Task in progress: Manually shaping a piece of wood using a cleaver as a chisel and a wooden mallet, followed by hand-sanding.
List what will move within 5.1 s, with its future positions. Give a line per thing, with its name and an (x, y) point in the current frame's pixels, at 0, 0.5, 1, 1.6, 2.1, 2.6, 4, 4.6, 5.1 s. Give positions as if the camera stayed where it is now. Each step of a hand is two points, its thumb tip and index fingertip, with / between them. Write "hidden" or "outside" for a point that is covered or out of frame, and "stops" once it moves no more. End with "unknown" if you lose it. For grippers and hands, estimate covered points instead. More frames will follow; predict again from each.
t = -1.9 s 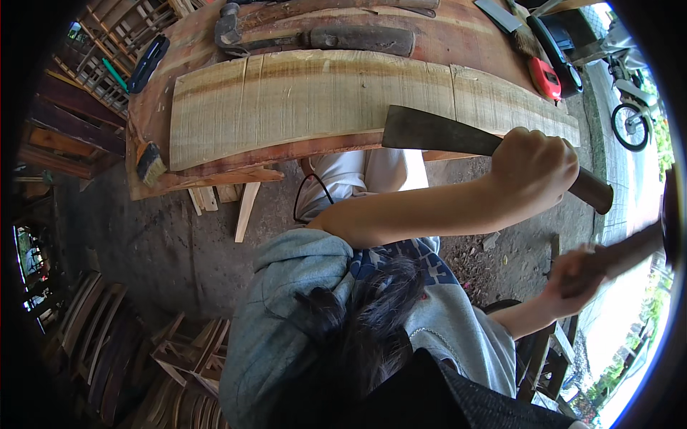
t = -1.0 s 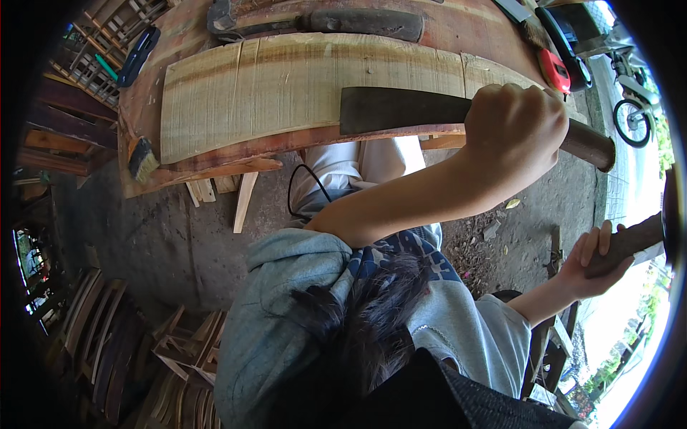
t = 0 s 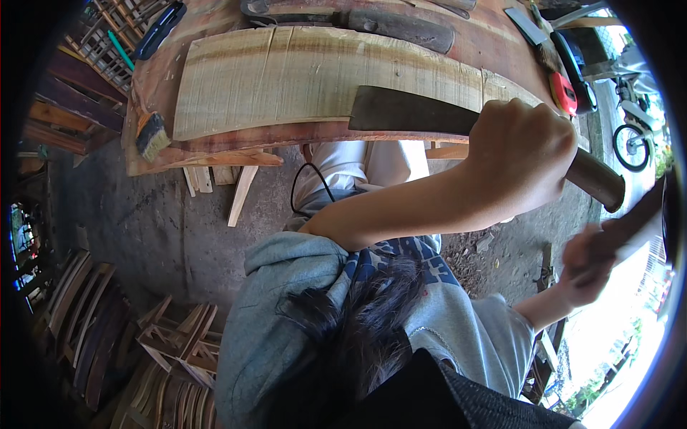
wide steel chisel with wooden handle: (467, 123) (452, 113) (411, 95) (335, 81) (283, 74) (427, 71) (445, 80) (414, 69) (371, 58)
curved brown wooden mallet stick: (635, 223) (642, 235) (635, 208) (573, 120) (626, 194) (573, 157) (620, 145) (593, 135) (613, 182)
left hand: (543, 159)/(537, 149) (529, 145)/(526, 133) (492, 114)/(486, 110) (421, 88)/(418, 73) (364, 60)/(357, 52) (508, 105)/(503, 95) (523, 106)/(522, 99) (491, 91)/(487, 78) (444, 66)/(436, 59)
right hand: (634, 264)/(627, 222) (624, 259)/(615, 216) (603, 268)/(600, 219) (584, 218)/(573, 188) (586, 217)/(562, 170) (558, 196)/(534, 169) (610, 217)/(597, 190) (593, 209)/(581, 178) (567, 206)/(554, 164)

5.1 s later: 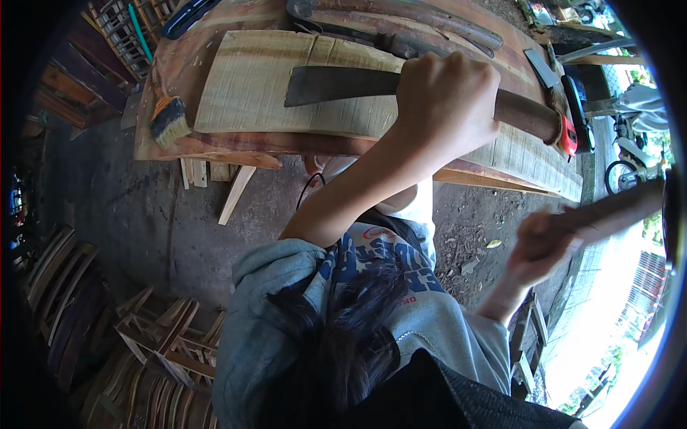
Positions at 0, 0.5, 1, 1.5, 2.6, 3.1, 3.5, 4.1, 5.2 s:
wide steel chisel with wooden handle: (400, 85) (311, 72) (293, 67) (468, 150) (347, 78) (303, 70) (254, 49) (497, 178) (484, 163)
curved brown wooden mallet stick: (601, 218) (569, 178) (475, 133) (581, 216) (509, 159) (552, 166) (530, 175) (588, 326) (609, 245)
left hand: (465, 103)/(460, 96) (393, 74)/(387, 57) (369, 65)/(367, 45) (517, 197)/(517, 187) (423, 86)/(414, 75) (387, 71)/(382, 50) (344, 25)/(330, 15) (547, 215)/(544, 205) (538, 199)/(536, 190)
right hand: (559, 237)/(549, 199) (541, 215)/(519, 180) (464, 213)/(449, 179) (556, 247)/(545, 220) (490, 231)/(473, 201) (528, 217)/(500, 192) (494, 223)/(465, 200) (579, 334)/(578, 309) (580, 293)/(583, 269)

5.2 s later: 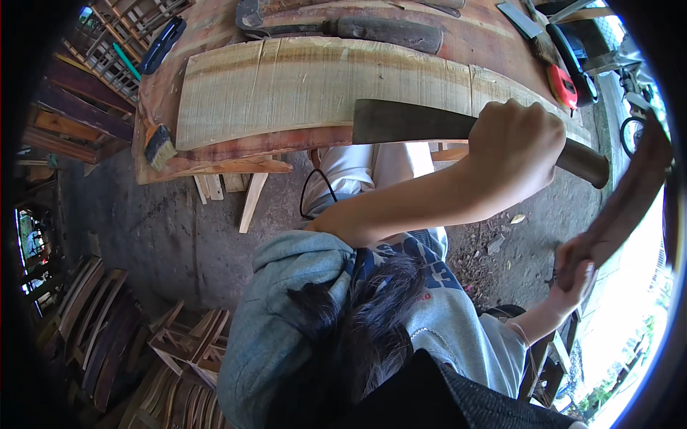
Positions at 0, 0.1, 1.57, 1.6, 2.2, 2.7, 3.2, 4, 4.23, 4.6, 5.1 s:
wide steel chisel with wooden handle: (468, 129) (464, 131) (306, 92) (305, 93) (346, 83) (483, 130) (458, 116) (361, 71) (308, 74) (287, 73) (258, 81)
curved brown wooden mallet stick: (628, 204) (638, 251) (572, 164) (503, 127) (587, 139) (634, 311) (626, 351) (623, 219) (557, 128) (570, 117) (566, 152)
left hand: (537, 160)/(532, 150) (532, 160)/(528, 151) (367, 79)/(361, 70) (358, 78)/(353, 70) (448, 101)/(437, 90) (539, 175)/(539, 165) (523, 154)/(516, 144) (443, 77)/(439, 65) (377, 69)/(375, 49) (357, 62)/(352, 44) (332, 57)/(325, 48)
right hand: (602, 263)/(603, 235) (614, 275)/(614, 243) (536, 210)/(515, 182) (504, 206)/(485, 182) (553, 182)/(532, 154) (630, 312)/(631, 282) (620, 347)/(625, 326) (591, 220)/(578, 187) (540, 188)/(524, 168) (548, 181)/(526, 150) (505, 178)/(485, 151)

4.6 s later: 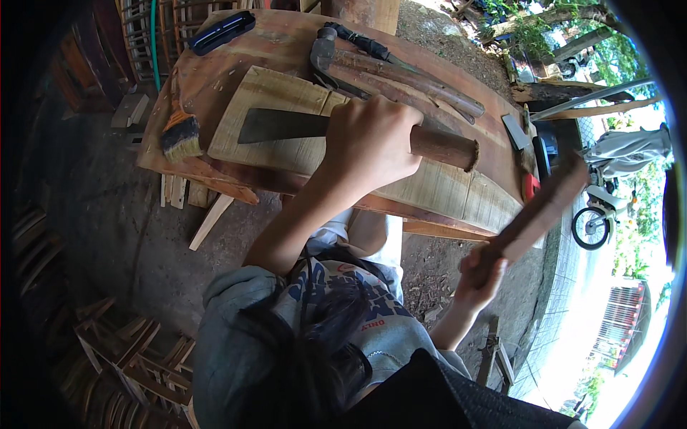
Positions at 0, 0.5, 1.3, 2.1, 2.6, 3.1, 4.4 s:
wide steel chisel with wooden handle: (341, 128) (324, 126) (458, 190) (437, 161) (420, 144) (373, 117) (329, 91)
curved brown wooden mallet stick: (535, 220) (530, 247) (575, 336) (567, 306) (521, 241) (539, 245) (441, 192)
left hand: (402, 145)/(404, 129) (391, 136)/(388, 126) (497, 232)/(497, 221) (478, 197)/(482, 189) (459, 171)/(465, 159) (427, 140)/(436, 125) (385, 96)/(383, 81)
right hand: (509, 264)/(495, 239) (479, 258)/(465, 236) (562, 346)/(566, 320) (546, 307)/(542, 287) (494, 281)/(492, 260) (518, 264)/(497, 251) (423, 241)/(414, 210)

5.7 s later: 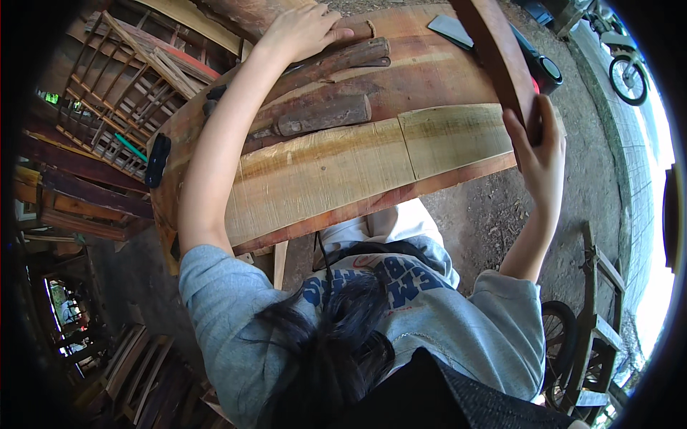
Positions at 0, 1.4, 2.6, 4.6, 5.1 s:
curved brown wooden mallet stick: (500, 56) (423, 48) stops
gray folded sandpaper: (451, 30) (451, 30) (524, 40) (404, 179) (427, 156)
left hand: (348, 34)/(327, 22) (336, 211)/(294, 146) (337, 214)/(293, 148) unknown
right hand: (505, 111)/(528, 94) (483, 115)/(492, 103) (537, 62)/(529, 43) (397, 206)/(386, 193) (390, 218)/(400, 162)

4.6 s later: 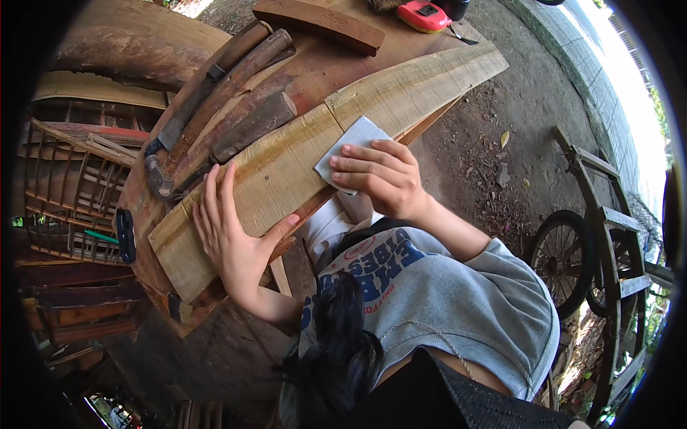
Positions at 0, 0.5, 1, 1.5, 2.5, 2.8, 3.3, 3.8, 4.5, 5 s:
gray folded sandpaper: (352, 153) (365, 121) (442, 70) (477, 54) (409, 77) (401, 81) (474, 58) (492, 59) (450, 63) (493, 54)
right hand: (355, 181)/(339, 173) (351, 195)/(340, 137) (419, 94)/(423, 61) (473, 59)/(459, 42) (395, 118)/(393, 76) (378, 129)/(387, 80) (442, 73)/(456, 48) (461, 64)/(466, 45) (415, 89)/(426, 57) (477, 63)/(470, 44)

